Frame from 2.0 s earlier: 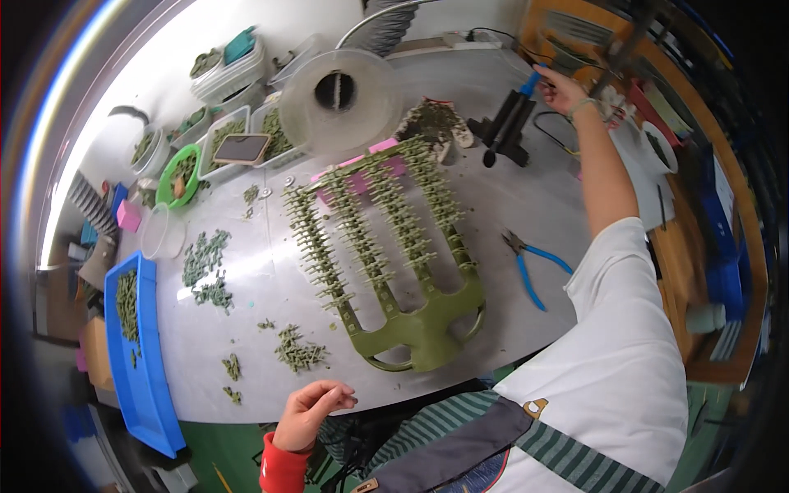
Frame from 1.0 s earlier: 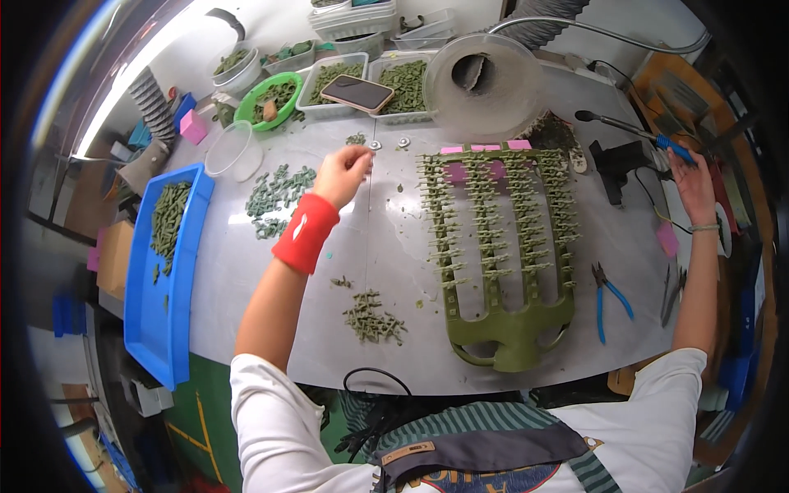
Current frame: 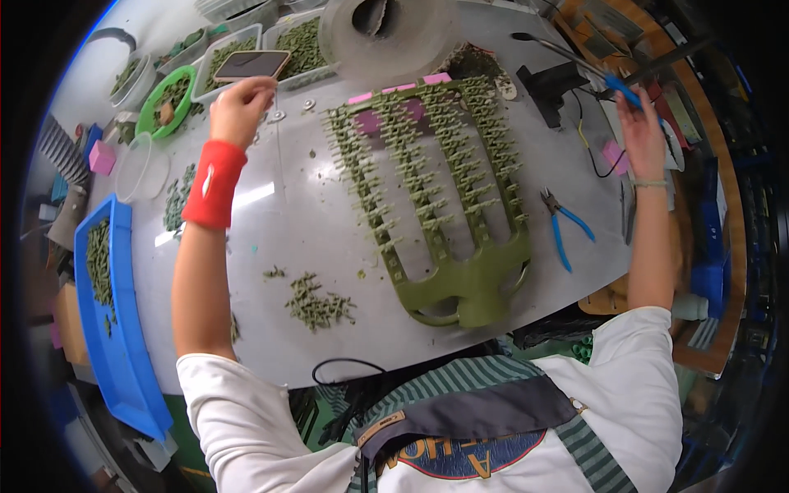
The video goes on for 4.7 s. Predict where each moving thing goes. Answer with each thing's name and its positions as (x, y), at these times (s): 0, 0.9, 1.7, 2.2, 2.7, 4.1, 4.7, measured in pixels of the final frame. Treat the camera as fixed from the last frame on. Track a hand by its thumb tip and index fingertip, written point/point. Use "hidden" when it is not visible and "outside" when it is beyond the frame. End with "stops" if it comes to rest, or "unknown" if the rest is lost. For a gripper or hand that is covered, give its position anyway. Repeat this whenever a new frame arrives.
blue-handled soldering iron: (598, 73) (617, 280) (493, 315) (617, 274) (650, 209) (635, 180) (624, 163)
small olive green wax piece: hidden (361, 278) (385, 263) hidden hidden hidden hidden
left hand: (268, 92)/(271, 84) (360, 283)/(357, 274) (376, 271)/(378, 261) (360, 321)/(355, 299) (431, 306)/(424, 282) (518, 286)/(506, 248) (517, 270)/(505, 243)
right hand: (644, 101)/(630, 91) (672, 314)/(662, 295) (559, 343)/(548, 336) (685, 294)/(666, 291) (690, 250)/(675, 241) (665, 222)/(654, 213) (666, 211)/(651, 199)

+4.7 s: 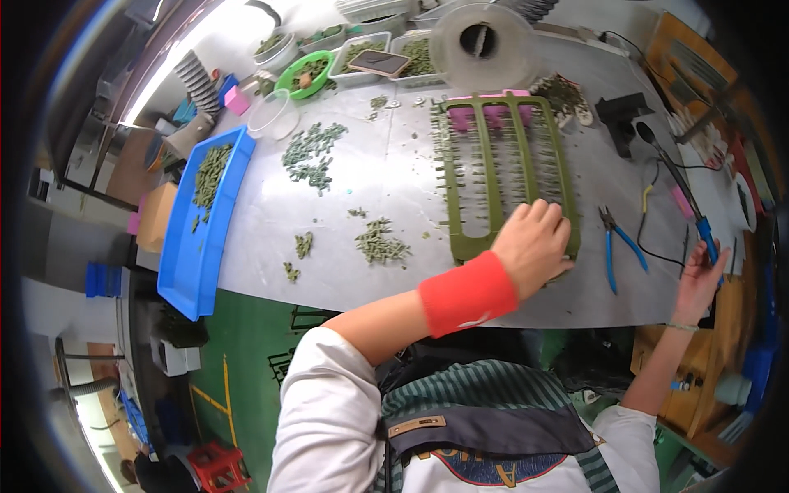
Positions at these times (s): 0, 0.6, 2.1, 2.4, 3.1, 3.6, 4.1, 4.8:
blue-handled soldering iron: (688, 197) (674, 175) (528, 134) (525, 133) (541, 163) (542, 161) (541, 162) (535, 143)
small teal wax piece: hidden (325, 159) (446, 116) (441, 115) (450, 117) (450, 117) (450, 117) hidden
small teal wax piece: hidden hidden hidden hidden (344, 136) (355, 147) (353, 159) (443, 114)
left hand: (558, 263)/(549, 230) (322, 162)/(322, 157) (439, 115)/(440, 107) (435, 115)/(436, 107) (343, 144)/(338, 137) (345, 145)/(358, 137) (349, 167)/(351, 161) (436, 119)/(436, 111)
right hand: (725, 253)/(712, 239) (724, 238)/(711, 227) (586, 131)/(567, 136) (588, 131)/(570, 136) (612, 146)/(594, 153) (616, 145)/(595, 152) (615, 146)/(595, 154) (600, 137)/(582, 141)

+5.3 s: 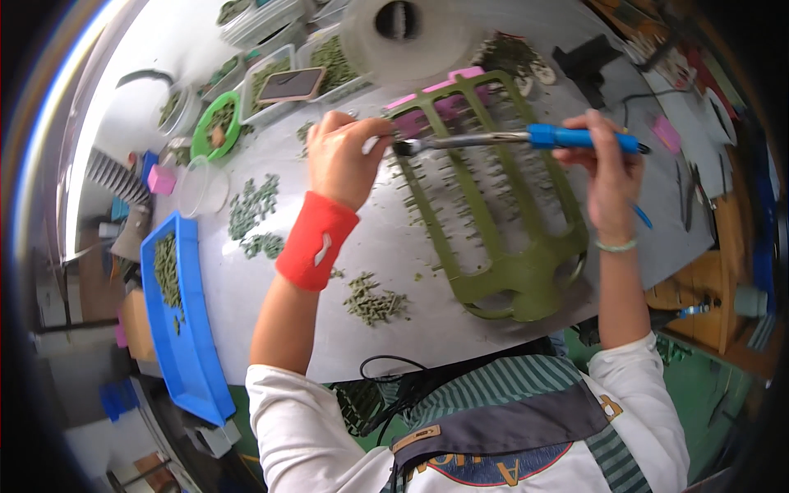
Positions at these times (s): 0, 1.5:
right hand: (599, 120)/(575, 123) (614, 125)/(590, 131)

